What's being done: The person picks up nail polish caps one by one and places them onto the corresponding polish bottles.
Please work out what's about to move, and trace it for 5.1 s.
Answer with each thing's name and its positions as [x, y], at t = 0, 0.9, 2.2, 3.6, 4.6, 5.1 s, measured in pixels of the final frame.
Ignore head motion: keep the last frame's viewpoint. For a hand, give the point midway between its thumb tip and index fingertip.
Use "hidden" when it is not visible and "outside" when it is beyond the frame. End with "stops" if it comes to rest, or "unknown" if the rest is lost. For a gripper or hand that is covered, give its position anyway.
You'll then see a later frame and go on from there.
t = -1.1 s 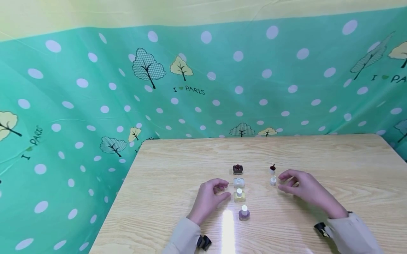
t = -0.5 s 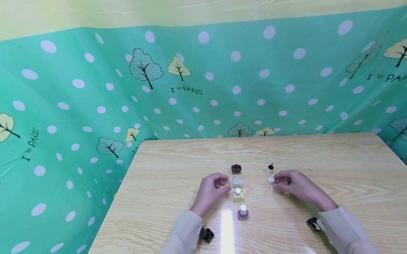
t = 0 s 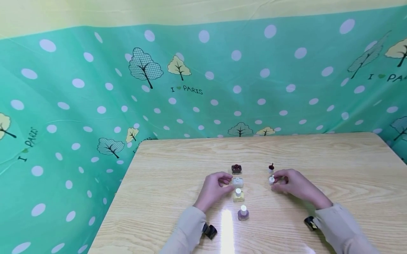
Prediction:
pale white nail polish bottle: [238, 183] [236, 182] [231, 177] [233, 182] stops
white cap with pale brush: [272, 181] [274, 177] [271, 171] [257, 177] [250, 179] [247, 180]
right hand: [270, 185] [272, 182] [269, 174] [255, 180] [248, 182] [243, 183]

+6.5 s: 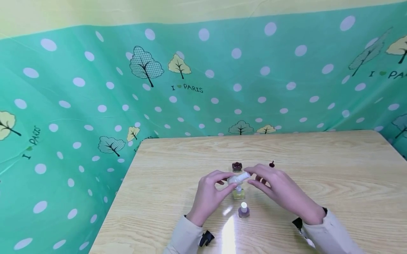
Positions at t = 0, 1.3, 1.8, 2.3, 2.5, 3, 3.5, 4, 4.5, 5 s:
white cap with pale brush: [245, 176] [246, 177] [245, 177] [247, 175] [246, 175] [247, 176] [246, 176] [245, 172] [235, 172] [234, 174]
right hand: [246, 179] [249, 178] [249, 179] [249, 177] [249, 177] [248, 177] [247, 176] [246, 174] [250, 179] [256, 181]

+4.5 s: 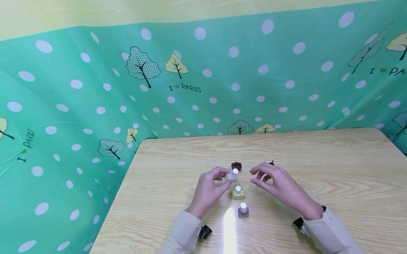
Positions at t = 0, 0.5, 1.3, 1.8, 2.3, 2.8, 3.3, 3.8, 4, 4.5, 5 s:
left hand: [230, 178] [229, 181] [231, 183] [229, 184] [224, 181] [225, 176] [228, 171] stops
right hand: [249, 180] [256, 182] [264, 182] [267, 181] [271, 177] [274, 172] [270, 170] [269, 171] [268, 171] [268, 170] [270, 167]

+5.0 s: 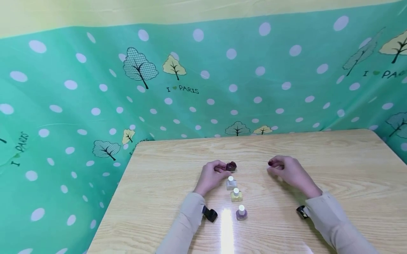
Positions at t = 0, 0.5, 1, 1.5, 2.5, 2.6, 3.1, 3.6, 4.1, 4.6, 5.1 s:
dark red nail polish bottle: [231, 167] [223, 165] [219, 168] [221, 173] [226, 178] [225, 178] [227, 180] [232, 181] stops
white cap with dark red brush: [271, 165] [268, 165] [266, 165] [263, 164] [249, 173] [248, 173] [245, 175] [244, 178] [244, 180] [246, 179] [247, 179]
left hand: [227, 171] [220, 171] [215, 173] [216, 177] [220, 180] [220, 181] [222, 182] [227, 182] [230, 182] stops
right hand: [267, 168] [267, 167] [264, 168] [262, 165] [248, 175] [246, 176] [244, 178] [241, 181] [244, 184] [248, 181] [252, 182]

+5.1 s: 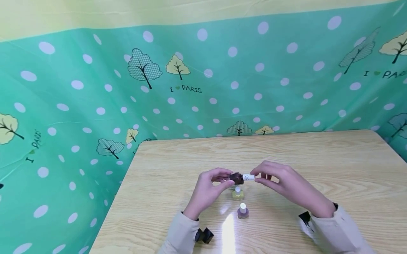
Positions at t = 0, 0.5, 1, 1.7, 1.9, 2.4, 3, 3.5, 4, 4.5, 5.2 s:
right hand: [253, 180] [253, 178] [251, 179] [255, 180] [254, 176] [249, 180] [249, 179] [249, 180] [246, 177] stops

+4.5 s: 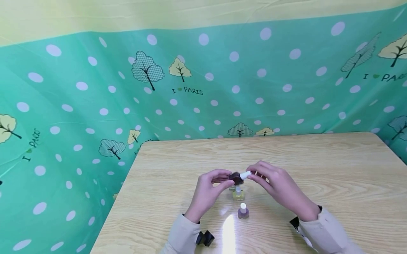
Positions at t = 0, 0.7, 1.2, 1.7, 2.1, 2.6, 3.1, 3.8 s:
dark red nail polish bottle: [236, 179] [236, 176] [234, 174] [231, 171] [226, 169] [225, 172] [225, 174] [225, 175]
white cap with dark red brush: [245, 174] [244, 173] [241, 170] [236, 165] [230, 164] [229, 167] [229, 170] [224, 171]
left hand: [232, 180] [233, 179] [232, 177] [227, 173] [223, 171] [221, 174] [221, 176] [221, 179]
right hand: [247, 176] [245, 174] [241, 171] [244, 170] [248, 171] [250, 177] [252, 179] [255, 184]

